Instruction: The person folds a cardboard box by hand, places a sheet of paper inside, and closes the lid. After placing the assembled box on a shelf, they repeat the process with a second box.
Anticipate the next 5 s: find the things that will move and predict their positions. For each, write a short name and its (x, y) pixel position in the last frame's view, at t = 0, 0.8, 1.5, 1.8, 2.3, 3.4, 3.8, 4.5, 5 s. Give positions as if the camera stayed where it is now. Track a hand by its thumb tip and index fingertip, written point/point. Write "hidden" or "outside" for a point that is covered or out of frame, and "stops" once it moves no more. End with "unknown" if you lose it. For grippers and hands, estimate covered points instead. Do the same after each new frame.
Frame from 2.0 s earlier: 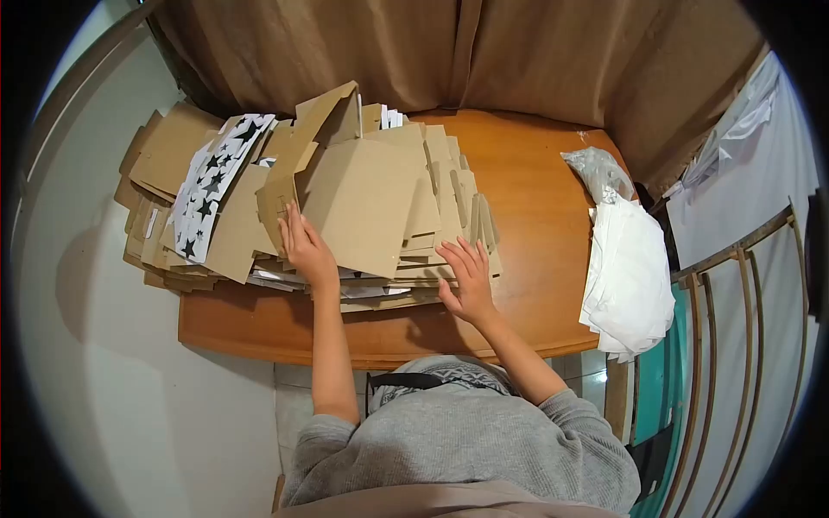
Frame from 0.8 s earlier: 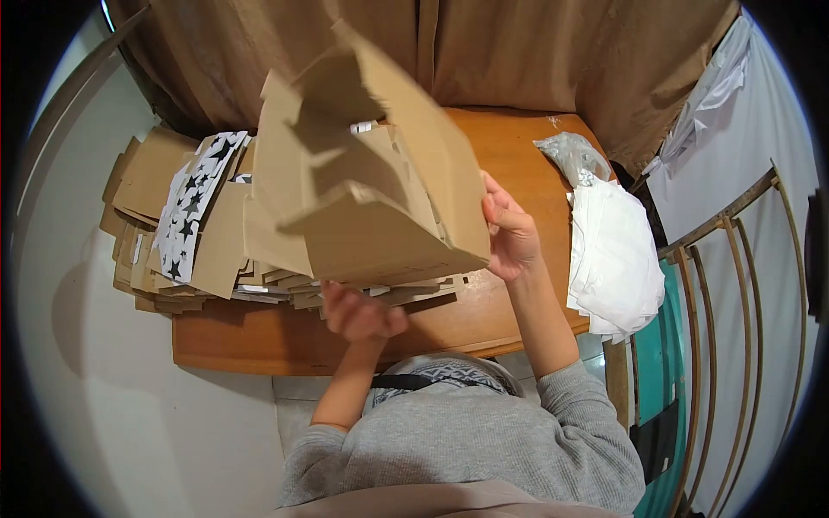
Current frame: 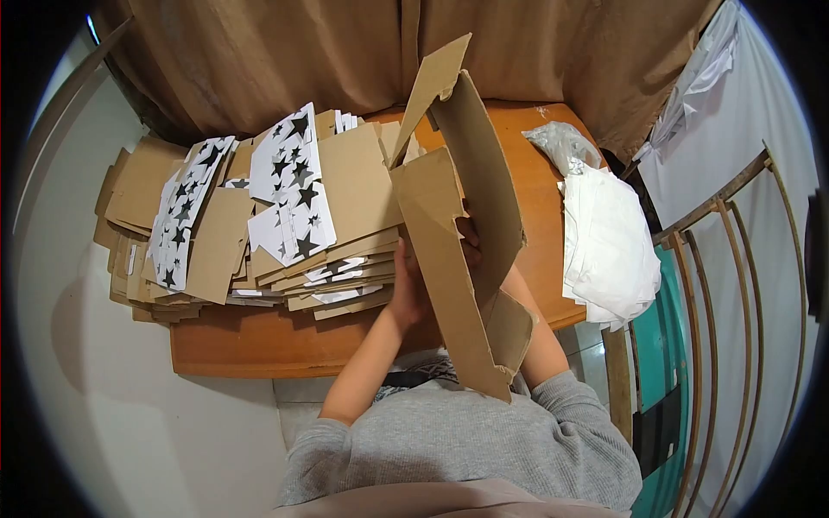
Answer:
brown cardboard box: (464, 227) (404, 217) (411, 218) (410, 219) (406, 218) (411, 217) (403, 213) (397, 195) (402, 200)
left hand: (399, 238)/(452, 238) (354, 231)/(401, 226) (345, 236)/(369, 234) (353, 242)/(341, 225) (396, 250)/(347, 217) (395, 261)/(351, 228) (381, 247)/(346, 225) (389, 240)/(405, 224) (392, 242)/(408, 226)
right hand: (475, 206)/(459, 209) (439, 245)/(427, 257) (439, 258)/(429, 256) (433, 247)/(427, 243) (460, 237)/(445, 211) (427, 167)/(427, 124) (429, 184)/(422, 153) (439, 243)/(435, 230) (429, 229)/(432, 226)

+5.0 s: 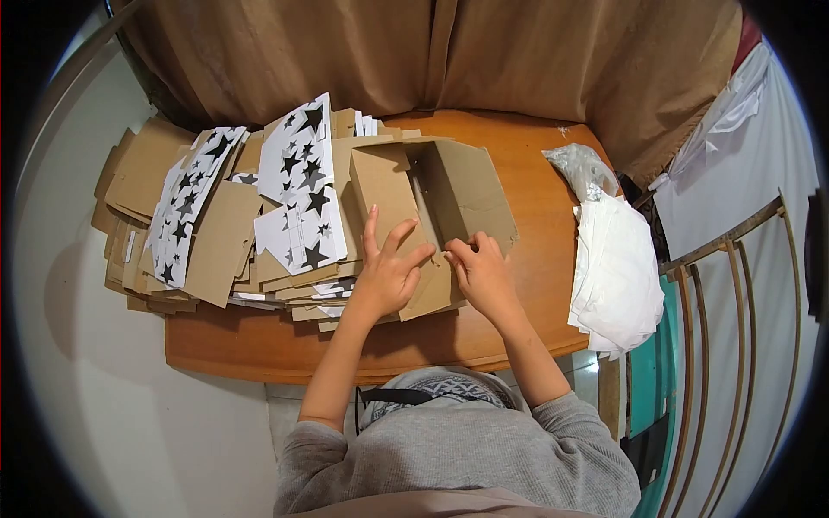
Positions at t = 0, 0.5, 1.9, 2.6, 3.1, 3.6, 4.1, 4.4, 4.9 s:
left hand: (410, 266)/(428, 251) (414, 272)/(431, 257) (417, 249)/(417, 215) (415, 246)/(409, 210) (420, 249)/(414, 212) (419, 248)/(414, 214) (419, 249)/(414, 218) (419, 248)/(414, 218) (421, 250)/(416, 226)
right hand: (450, 256)/(453, 253) (444, 260)/(445, 255) (432, 174)/(417, 135) (443, 183)/(414, 170) (444, 189)/(411, 178) (437, 187)/(418, 176) (455, 268)/(448, 247) (461, 288)/(461, 276) (441, 255)/(449, 257)

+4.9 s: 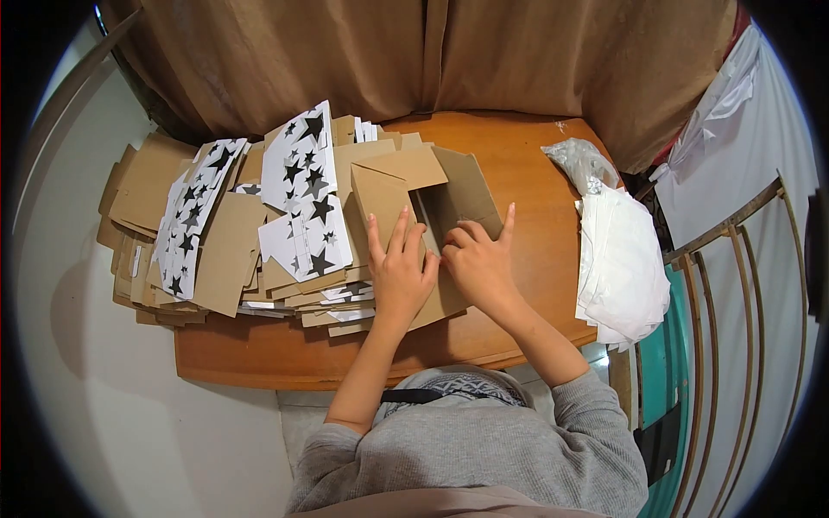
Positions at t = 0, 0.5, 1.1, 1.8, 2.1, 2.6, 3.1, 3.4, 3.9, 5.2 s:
brown cardboard box: (425, 233) (419, 232) (411, 228) (411, 228) (413, 228) (413, 228) (411, 229) (414, 233) (450, 237) (517, 255)
left hand: (426, 251)/(419, 228) (424, 247)/(418, 226) (421, 247)/(391, 219) (421, 246)/(390, 226) (417, 248)/(388, 229) (414, 248)/(382, 226) (414, 253)/(389, 233) (413, 247)/(364, 223) (451, 266)/(394, 230) (465, 274)/(446, 262)
right hand: (445, 255)/(453, 256) (476, 242)/(465, 190) (431, 258)/(424, 219) (431, 268)/(423, 227) (445, 248)/(443, 213) (437, 289)/(431, 235) (433, 274)/(436, 228) (453, 248)/(450, 229) (493, 273)/(505, 222) (530, 311)/(524, 307)

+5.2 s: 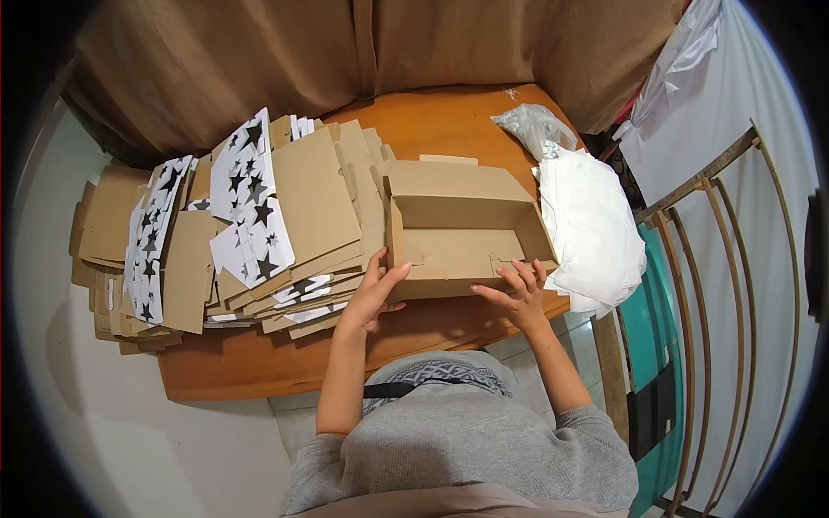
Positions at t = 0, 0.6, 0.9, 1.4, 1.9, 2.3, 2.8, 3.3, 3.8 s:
brown cardboard box: (464, 233) (472, 229) (479, 222) (494, 229) (497, 227) (494, 228) (509, 226) stops
white paper sheet: (591, 229) (591, 229) (591, 229) (591, 229) (591, 229) (591, 229) (591, 229) (590, 227) (579, 176)
left hand: (403, 261)/(388, 249) (425, 283)/(405, 257) (438, 280)/(420, 264) (454, 273)/(438, 262) (461, 258)/(446, 233) (457, 261)/(441, 232) (466, 261)/(445, 236) (469, 268)/(451, 243) (480, 258)/(467, 235)
right hand: (487, 289)/(476, 287) (543, 255)/(552, 240) (550, 248)/(547, 232) (559, 238)/(554, 240) (557, 227)/(552, 217) (554, 228)/(549, 218) (574, 243)/(586, 224) (571, 256)/(574, 240) (607, 216)/(603, 203)

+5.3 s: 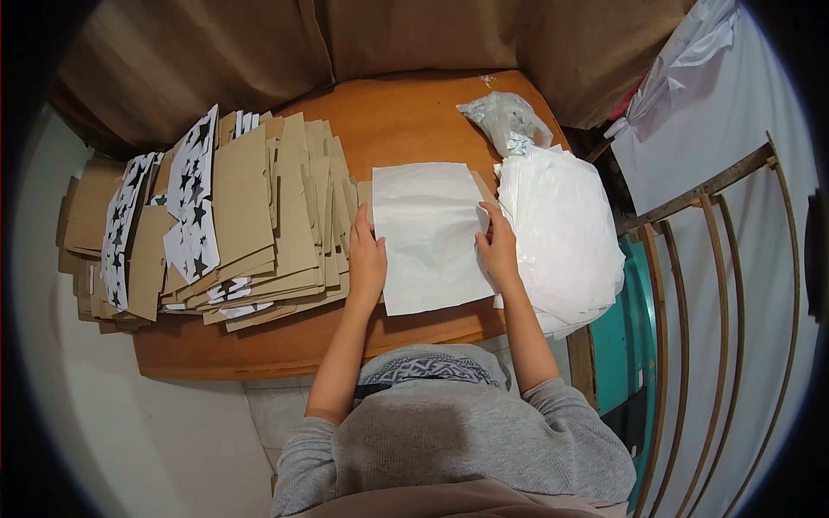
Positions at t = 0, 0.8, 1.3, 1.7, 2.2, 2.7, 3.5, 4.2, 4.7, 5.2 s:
brown cardboard box: (427, 240) (427, 240) (427, 240) (427, 240) (427, 240) (427, 240) (430, 248) (426, 255) (429, 257) (438, 255)
white paper sheet: (430, 237) (424, 221) (422, 219) (423, 226) (433, 233) (422, 236) (426, 241) (426, 247) (427, 248) (434, 250)
left hand: (379, 240)/(363, 205) (414, 252)/(414, 208) (398, 228)/(403, 207) (399, 239)/(398, 212) (408, 240)/(405, 209) (399, 236)/(395, 212) (417, 249)/(422, 217) (405, 238)/(415, 222) (405, 238)/(413, 225) (415, 241)/(420, 224)
right hand: (481, 235)/(483, 205) (456, 235)/(440, 200) (448, 240)/(438, 217) (464, 249)/(479, 244) (477, 251)/(479, 256) (450, 227)/(452, 199) (441, 254)/(438, 219) (446, 236)/(440, 219) (454, 234)/(448, 217) (448, 243)/(443, 216)

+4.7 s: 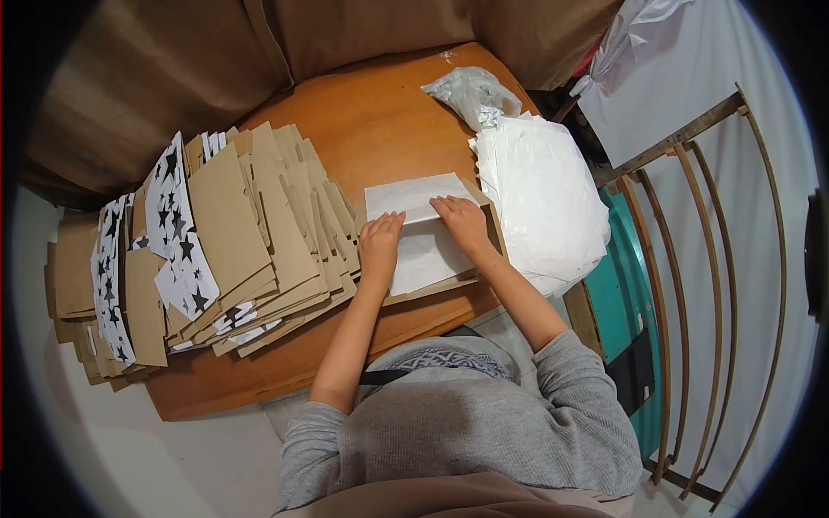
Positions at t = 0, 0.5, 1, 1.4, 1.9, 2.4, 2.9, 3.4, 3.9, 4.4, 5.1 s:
brown cardboard box: (425, 245) (436, 241) (442, 245) (441, 246) (440, 245) (438, 247) (439, 248) (437, 251) (437, 253) (437, 249) (448, 239)
white paper sheet: (420, 234) (428, 235) (433, 237) (434, 236) (427, 235) (427, 237) (431, 237) (433, 241) (432, 243) (432, 242) (442, 229)
left hand: (397, 229)/(402, 215) (408, 231)/(410, 213) (401, 232)/(409, 215) (399, 232)/(406, 216) (400, 232)/(405, 213) (401, 233)/(407, 209) (398, 228)/(402, 213) (414, 240)/(410, 215) (407, 239)/(409, 217) (407, 240)/(407, 216) (409, 222)/(394, 200)
right hand: (442, 217)/(435, 200) (440, 226)/(431, 201) (456, 222)/(439, 204) (456, 220)/(447, 206) (465, 246)/(463, 233) (456, 280)/(460, 257) (453, 229)/(448, 199) (451, 227)/(440, 208) (448, 230)/(436, 212) (449, 226)/(436, 210) (493, 124)/(490, 119)

